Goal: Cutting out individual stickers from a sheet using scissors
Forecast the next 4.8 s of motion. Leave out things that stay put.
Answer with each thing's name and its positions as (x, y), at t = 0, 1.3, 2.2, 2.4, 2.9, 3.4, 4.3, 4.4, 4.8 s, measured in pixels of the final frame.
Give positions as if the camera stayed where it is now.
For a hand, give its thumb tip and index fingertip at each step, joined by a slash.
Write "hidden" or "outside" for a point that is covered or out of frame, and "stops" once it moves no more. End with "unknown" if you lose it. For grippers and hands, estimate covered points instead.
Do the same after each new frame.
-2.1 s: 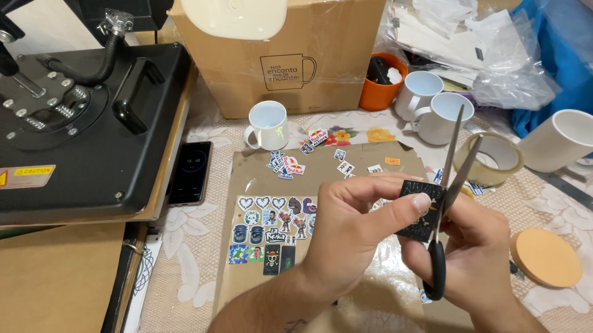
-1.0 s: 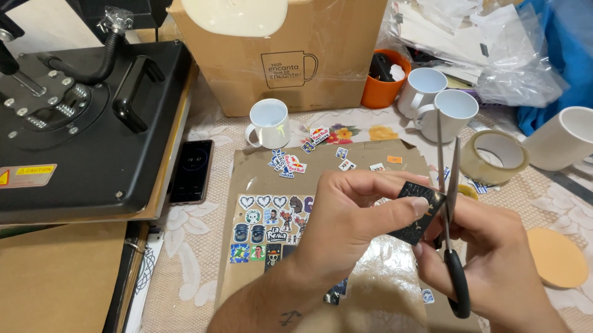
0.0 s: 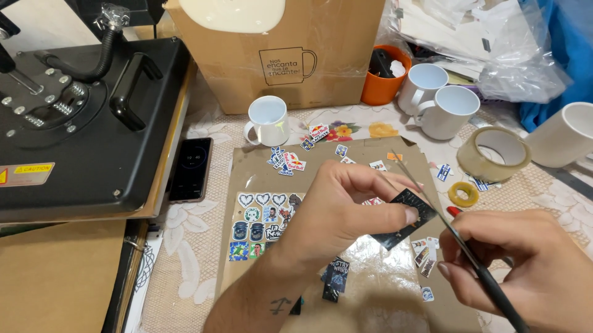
black-handled scissors: (461, 242) (525, 207) (510, 205) (509, 203) (506, 202) (483, 202) (428, 217) (424, 216) (424, 213)
black pirate skull sticker: (403, 219) (421, 214) (426, 226) (425, 227) (422, 226) (419, 237) (395, 203) (403, 205) (405, 205)
left hand: (415, 216)/(406, 214) (438, 216)/(438, 213) (439, 226)/(438, 218) (439, 226)/(434, 219) (435, 222)/(425, 220) (432, 238)/(419, 230) (406, 189)/(416, 182) (412, 190)/(414, 190) (415, 189)/(420, 189)
right hand: (440, 261)/(454, 271) (456, 231)/(486, 231) (451, 233)/(478, 229) (454, 230)/(476, 227) (456, 226)/(477, 224) (434, 217)/(455, 200) (396, 234)/(414, 231) (395, 233)/(405, 225) (396, 230)/(393, 209)

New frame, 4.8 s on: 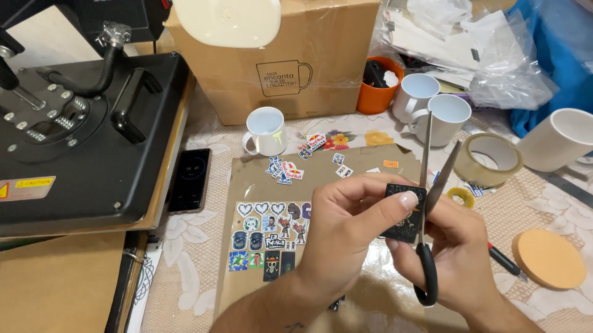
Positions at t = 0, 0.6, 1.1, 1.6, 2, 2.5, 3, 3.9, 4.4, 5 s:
black-handled scissors: (422, 220) (426, 221) (430, 231) (439, 241) (428, 234) (458, 211) (429, 217) (426, 216) (425, 222) (427, 233)
black pirate skull sticker: (402, 213) (401, 213) (390, 214) (385, 217) (386, 214) (395, 212) (395, 192) (394, 192) (386, 191) (382, 191)
left hand: (411, 198)/(416, 197) (410, 198)/(412, 201) (405, 204)/(407, 202) (402, 208)/(403, 204) (401, 204)/(398, 208) (417, 218)/(410, 212) (412, 193)/(417, 188) (410, 193)/(417, 187) (403, 193)/(409, 184) (400, 197)/(402, 192)
right hand: (395, 238)/(391, 217) (403, 242)/(394, 215) (413, 251)/(418, 255) (426, 264)/(430, 264) (404, 252)/(411, 251) (414, 234)/(431, 227) (392, 234)/(394, 210) (396, 226)/(401, 222) (399, 240)/(408, 240) (401, 250)/(412, 253)

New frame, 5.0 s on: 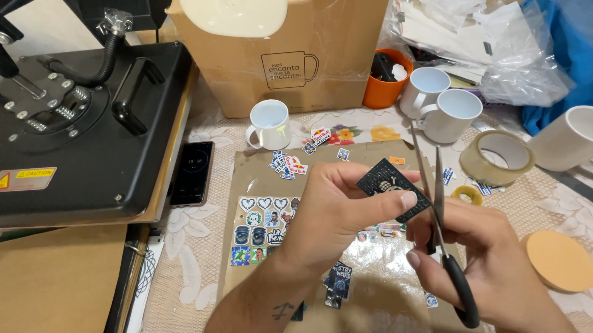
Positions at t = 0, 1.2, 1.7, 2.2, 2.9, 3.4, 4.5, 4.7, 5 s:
black-handled scissors: (438, 233) (438, 218) (440, 220) (443, 228) (452, 238) (471, 239) (441, 215) (442, 213) (522, 225)
black pirate skull sticker: (393, 190) (408, 197) (406, 194) (400, 189) (399, 194) (401, 196) (422, 207) (419, 206) (407, 220)
left hand: (412, 197)/(414, 191) (424, 196)/(430, 184) (424, 195)/(429, 191) (417, 196)/(421, 188) (421, 204)/(414, 201) (421, 208)/(420, 199) (419, 195)/(419, 193) (416, 192)/(413, 193) (405, 209)/(395, 214)
right hand: (410, 250)/(422, 254) (405, 234)/(404, 215) (408, 233)/(420, 237) (417, 246)/(430, 249) (434, 262)/(445, 268) (438, 256)/(456, 263) (399, 257)/(410, 199) (398, 257)/(408, 202) (468, 230)/(495, 204)

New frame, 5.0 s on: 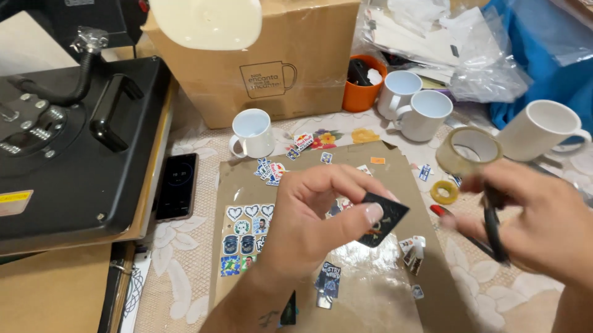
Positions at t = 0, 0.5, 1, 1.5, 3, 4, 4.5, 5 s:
black-handled scissors: (491, 215) (486, 261) (476, 208) (436, 233) (423, 212) (423, 228) (437, 242) (454, 233)
black pirate skull sticker: (381, 219) (476, 314) (457, 308) (400, 213) (402, 211) (384, 212) (381, 218) (383, 222)
left hand: (379, 209)/(370, 214) (465, 312)/(462, 306) (456, 301)/(458, 291) (400, 198)/(391, 202) (401, 195)/(404, 206) (389, 200)/(386, 202) (388, 208)/(381, 206) (391, 214)/(386, 215)
right hand: (444, 223)/(467, 197) outside/(432, 266) (452, 223)/(466, 195) (404, 254)/(419, 253) (387, 258)/(392, 212) (385, 269)/(414, 246) (403, 280)/(425, 258) (418, 271)/(439, 249)

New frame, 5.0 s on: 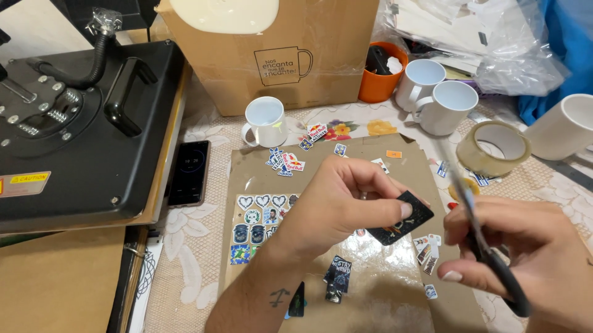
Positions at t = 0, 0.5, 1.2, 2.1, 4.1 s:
black-handled scissors: (476, 233) (510, 209) (448, 219) (442, 217) (504, 231)
black pirate skull sticker: (400, 218) (422, 210) (416, 203) (412, 199) (432, 243)
left hand: (409, 211)/(404, 212) (449, 214)/(449, 206) (436, 202)/(441, 193) (431, 197)/(438, 186) (450, 259)/(453, 243)
right hand: (435, 271)/(459, 249) (445, 223)/(470, 228) (416, 232)/(423, 234) (414, 228)/(422, 233) (469, 217)/(493, 199)

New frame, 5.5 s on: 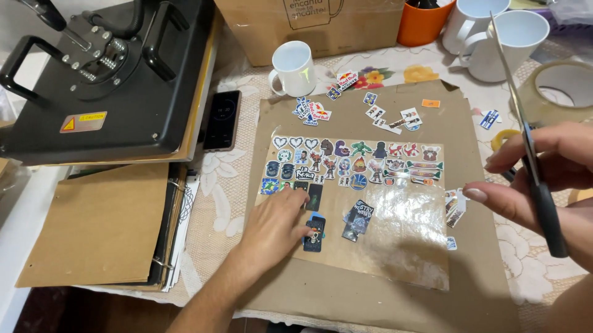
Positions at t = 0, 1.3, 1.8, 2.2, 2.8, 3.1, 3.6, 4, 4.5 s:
black-handled scissors: (530, 157) (458, 166) (517, 139) (461, 161) (452, 160) stops
dark Stay Weird sticker: (360, 216) (381, 166) (434, 143) (418, 139) (417, 132) (419, 133) (417, 129) stops
left hand: (311, 232)/(306, 210) (388, 166)/(377, 178) (454, 148)/(451, 145) (441, 133)/(458, 127) (437, 127)/(442, 134) (439, 126)/(447, 131) (437, 125)/(442, 133) stops
right hand: (469, 195)/(495, 167) (418, 191)/(433, 175) (449, 163)/(481, 157) (407, 203)/(429, 143) (398, 207)/(421, 136) (398, 205)/(423, 134) (394, 204)/(423, 143) (394, 204)/(420, 149) (394, 201)/(421, 148)

